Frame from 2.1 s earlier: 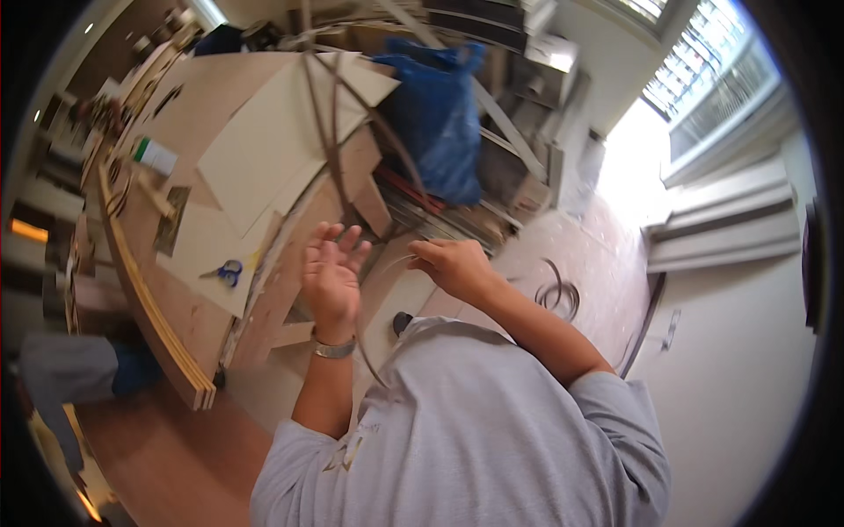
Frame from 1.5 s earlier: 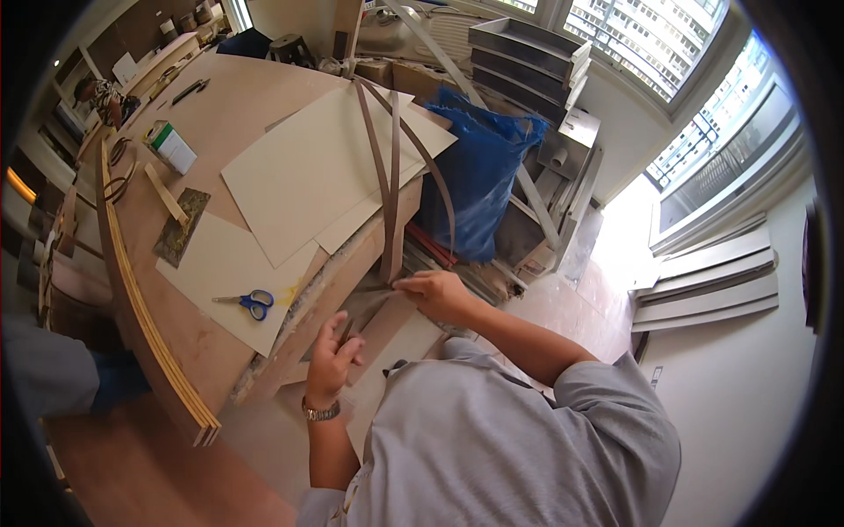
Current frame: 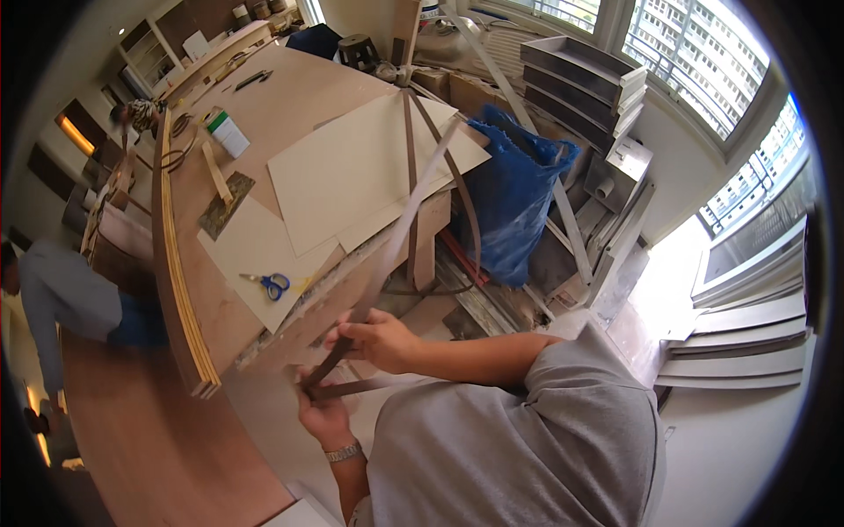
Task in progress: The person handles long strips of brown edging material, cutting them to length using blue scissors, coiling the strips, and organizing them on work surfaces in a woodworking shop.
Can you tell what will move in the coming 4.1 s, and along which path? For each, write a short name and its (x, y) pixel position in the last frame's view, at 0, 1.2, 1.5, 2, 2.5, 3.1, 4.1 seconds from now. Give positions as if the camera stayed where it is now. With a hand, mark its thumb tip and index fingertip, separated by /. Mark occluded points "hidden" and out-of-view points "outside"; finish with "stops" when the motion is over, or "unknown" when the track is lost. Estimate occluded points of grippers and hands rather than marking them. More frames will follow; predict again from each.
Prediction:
long brown edging strips: (353, 329) (356, 414) (314, 421) (309, 436) (301, 456) (315, 454) (298, 460)
left hand: (294, 390)/(299, 371) (349, 419)/(352, 413) (367, 432)/(371, 429) (281, 472)/(294, 449) (241, 490)/(237, 471) (230, 507)/(240, 491) (254, 463)/(259, 441)
right hand: (345, 326)/(344, 321) (348, 377)/(349, 376) (247, 405)/(256, 410) (236, 441)/(228, 430) (350, 434)/(349, 433) (391, 402)/(392, 400) (307, 458)/(311, 450)

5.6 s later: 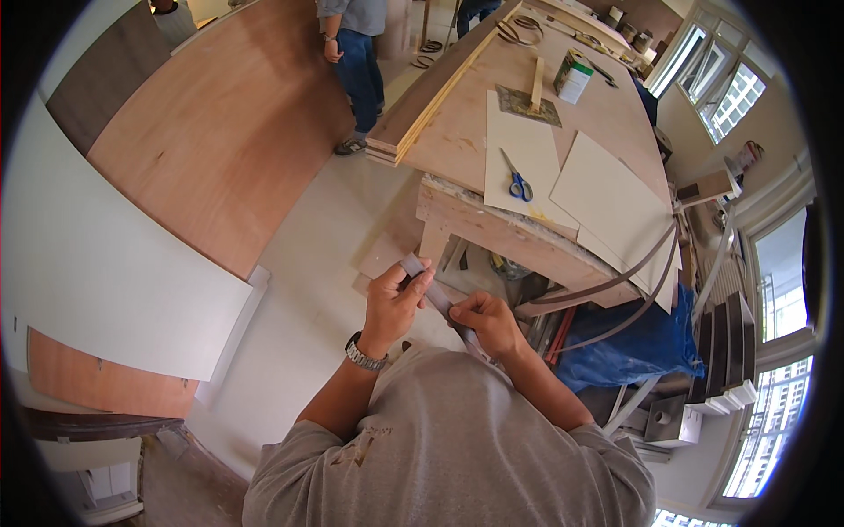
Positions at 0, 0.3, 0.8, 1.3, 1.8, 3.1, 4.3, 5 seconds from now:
long brown edging strips: (442, 303) (442, 302) (443, 307) (450, 308) (451, 309) (455, 266) (486, 251) (487, 252)
left hand: (428, 276)/(427, 265) (429, 276)/(430, 264) (412, 262)/(411, 256) (422, 264)/(421, 257) (420, 262)/(420, 254) (412, 187)/(420, 192) (438, 171)/(445, 172) (464, 204)/(473, 206)
right hand: (456, 312)/(456, 312) (455, 312)/(458, 313) (471, 332)/(479, 339) (476, 339)/(481, 344) (477, 332)/(480, 337) (475, 302)/(471, 310) (502, 281)/(497, 291) (500, 278)/(496, 288)

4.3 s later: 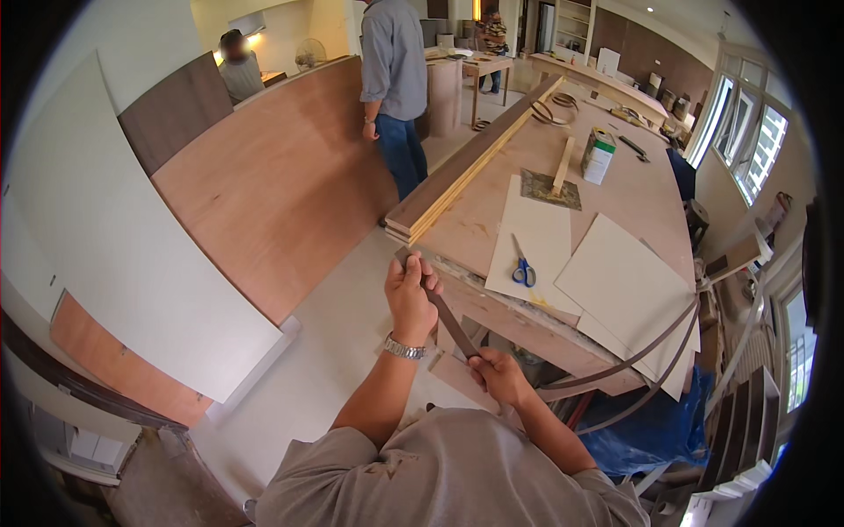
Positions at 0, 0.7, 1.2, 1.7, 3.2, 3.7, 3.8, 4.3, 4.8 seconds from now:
long brown edging strips: (455, 329) (459, 331) (458, 338) (457, 342) (418, 335) (454, 357) (451, 357) (438, 356) (447, 347)
left hand: (413, 255)/(419, 257) (437, 286)/(447, 288) (421, 268)/(431, 279) (392, 235)/(401, 244) (348, 230)/(348, 233) (436, 318)/(444, 326) (429, 309)/(436, 317) (364, 243)/(365, 248) (374, 232)/(372, 236)
right hand: (474, 359)/(469, 368) (473, 356)/(471, 365) (474, 360)/(470, 371) (500, 400)/(494, 409) (484, 401)/(482, 400) (458, 362)/(458, 375) (459, 367)/(460, 382) (496, 425)/(491, 429) (501, 416)/(497, 420)

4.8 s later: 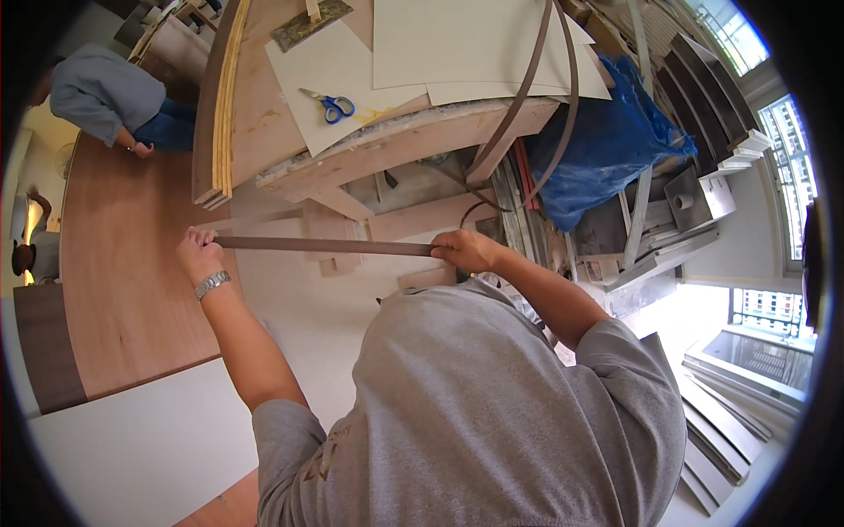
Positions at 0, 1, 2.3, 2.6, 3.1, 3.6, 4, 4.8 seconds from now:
long brown edging strips: (326, 245) (365, 269) (433, 289) (436, 288) (422, 292) (418, 307) (431, 294) (419, 296)
left hand: (189, 231)/(189, 237) (310, 246)/(324, 244) (272, 202)/(275, 212) (277, 212)/(275, 223) (272, 215)/(266, 224) (284, 235)/(308, 231) (385, 245)/(407, 260) (231, 202)/(231, 216)
right hand: (434, 254)/(437, 257) (391, 278)/(399, 286) (527, 328)/(526, 332) (532, 329)/(528, 326) (522, 341)/(522, 335) (494, 341)/(492, 335) (441, 309)/(444, 307) (518, 336)/(514, 336)

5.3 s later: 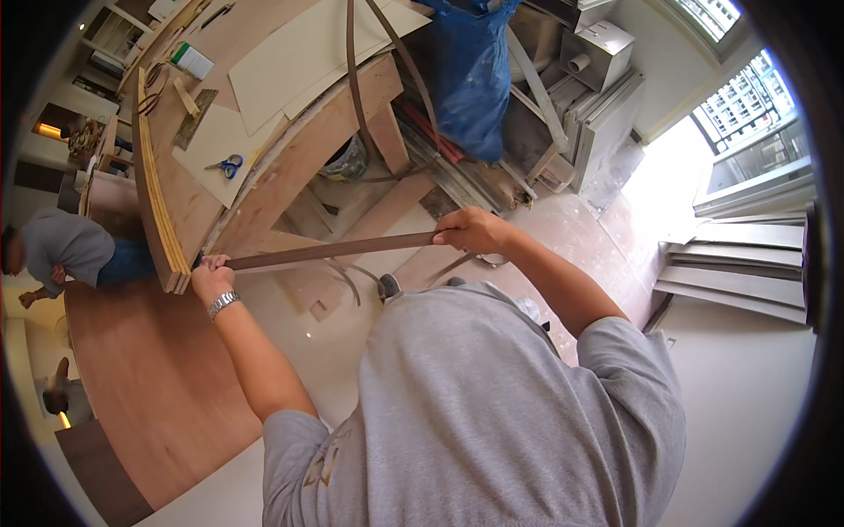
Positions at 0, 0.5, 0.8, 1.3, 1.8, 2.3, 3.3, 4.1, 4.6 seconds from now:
long brown edging strips: (330, 250) (324, 244) (318, 234) (320, 219) (314, 230) (314, 227) (306, 221) (312, 235) (303, 233)
left hand: (207, 258)/(203, 264) (199, 257)/(199, 257) (208, 240)/(223, 229) (248, 198)/(257, 207) (176, 225)/(177, 239) (184, 228)/(186, 241) (253, 203)/(269, 197) (190, 232)/(191, 236) (198, 233)/(198, 236)
right hand: (438, 239)/(440, 239) (435, 236)/(440, 233) (392, 233)/(397, 232) (346, 222)/(367, 231) (409, 226)/(416, 228) (411, 221)/(408, 216) (333, 223)/(339, 221) (402, 231)/(409, 238) (392, 226)/(392, 228)

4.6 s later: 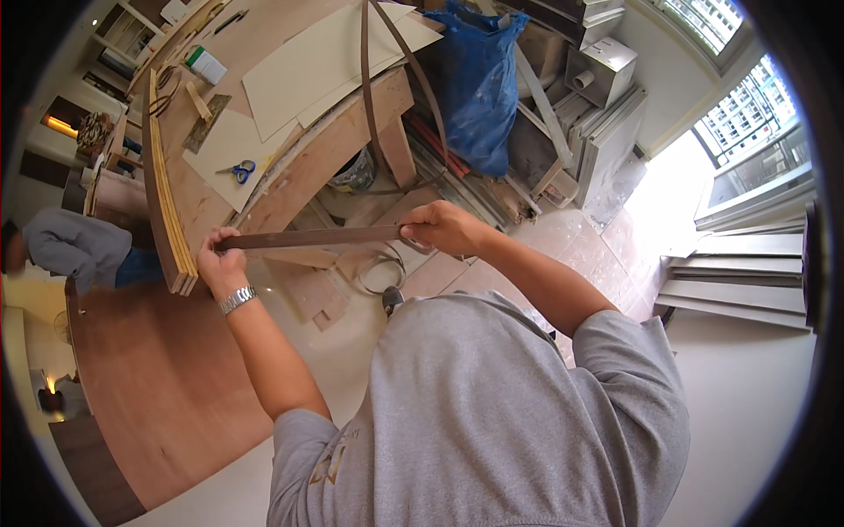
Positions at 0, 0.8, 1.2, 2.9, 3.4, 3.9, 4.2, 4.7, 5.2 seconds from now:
long brown edging strips: (316, 237) (318, 239) (315, 240) (315, 241) (301, 249) (310, 280) (311, 291) (286, 251) (282, 260)
left hand: (210, 234)/(210, 236) (216, 235)/(219, 243) (191, 245)/(191, 250) (207, 247)/(224, 245) (204, 258)/(224, 253) (313, 300)/(299, 290) (320, 286)/(323, 282) (290, 270)/(291, 278) (285, 272)/(288, 279)
right hand: (405, 233)/(405, 236) (383, 232)/(389, 240) (408, 233)/(406, 237) (373, 233)/(382, 243) (352, 239)/(358, 243) (335, 286)/(339, 281) (316, 283)/(323, 279) (257, 174)/(258, 169) (263, 187)/(267, 191)

